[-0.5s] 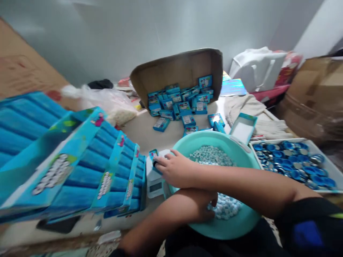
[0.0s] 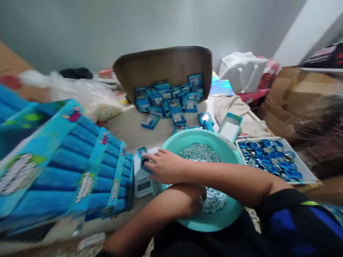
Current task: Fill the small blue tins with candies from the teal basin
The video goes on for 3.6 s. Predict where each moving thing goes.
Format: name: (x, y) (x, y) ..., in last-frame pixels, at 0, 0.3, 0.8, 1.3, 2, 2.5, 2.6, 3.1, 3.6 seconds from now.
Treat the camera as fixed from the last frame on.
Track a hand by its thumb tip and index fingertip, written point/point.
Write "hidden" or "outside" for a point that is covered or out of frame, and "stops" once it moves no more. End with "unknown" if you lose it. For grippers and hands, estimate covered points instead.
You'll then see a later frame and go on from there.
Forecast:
small blue candy tin: (143, 157) (147, 163) (145, 156) (29, 82) outside (13, 116) (24, 116) (28, 108) (28, 108)
left hand: (202, 209)/(205, 198) (211, 230)/(215, 215) (30, 208)/outside (13, 205)/(12, 210) (19, 202)/(13, 208) (15, 202)/(13, 196) (15, 201)/(13, 195) (28, 203)/(13, 193) (34, 194)/outside
right hand: (147, 178)/(146, 167) (147, 179)/(149, 172) (150, 149)/(153, 150) (13, 59)/(48, 65) outside outside (7, 109)/(0, 104) (122, 120)/(122, 113) (184, 121)/(191, 117)

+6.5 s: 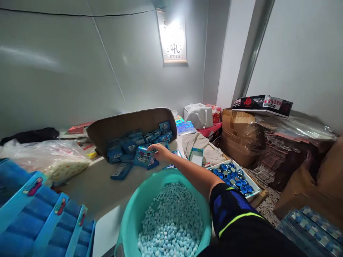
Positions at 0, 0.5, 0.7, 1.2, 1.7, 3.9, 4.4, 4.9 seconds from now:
small blue candy tin: (144, 157) (151, 192) (156, 211) (149, 191) (151, 196) (148, 202) (152, 200) (151, 198)
right hand: (153, 156)/(146, 153) (168, 182)/(153, 187) (175, 199)/(163, 204) (173, 212)/(168, 189) (175, 231)/(173, 209) outside outside unknown

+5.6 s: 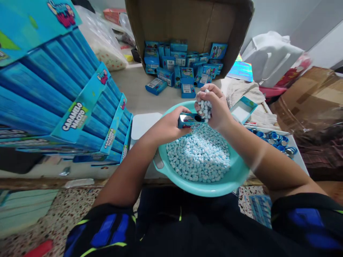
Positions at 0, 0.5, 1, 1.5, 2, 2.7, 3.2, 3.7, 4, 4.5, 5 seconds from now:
small blue candy tin: (190, 121) (189, 122) (190, 122) (187, 124) (186, 124) (185, 121) (186, 122) (187, 119) (186, 119) (184, 114) (180, 112)
handful of pale blue candies: (204, 109) (200, 111) (203, 109) (201, 112) (201, 110) (202, 105) (201, 104) (203, 99) (204, 105) hidden hidden
left hand: (192, 131)/(191, 116) (191, 131)/(190, 115) (191, 131)/(191, 118) (191, 132)/(195, 124) (191, 132)/(195, 123) (195, 127)/(192, 118) (195, 128)/(193, 118) (195, 124)/(190, 108) (195, 121)/(187, 104) (189, 122)/(185, 105) (186, 119)/(183, 102)
right hand: (200, 93)/(202, 91) (202, 91)/(201, 95) (208, 87)/(203, 92) (204, 88)/(198, 94) (203, 85)/(197, 93) (202, 80)/(195, 88) (199, 82)/(195, 90) (205, 80)/(197, 89) (205, 80)/(197, 103) (209, 88)/(185, 97) (191, 102)/(189, 105)

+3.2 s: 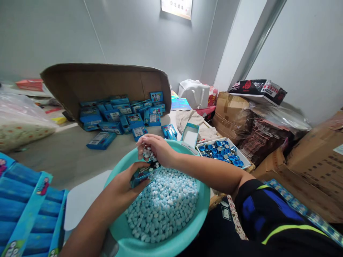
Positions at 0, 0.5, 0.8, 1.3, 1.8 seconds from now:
small blue candy tin: (141, 175) (142, 172) (141, 172) (138, 168) (132, 168)
left hand: (152, 177)/(150, 166) (150, 174)/(143, 158) (149, 171)/(140, 155) (145, 174)/(137, 158) (141, 172)/(134, 157)
right hand: (139, 139)/(139, 145) (140, 139)/(139, 145) (139, 141)/(142, 157) (142, 147)/(127, 157) (140, 155)/(140, 157)

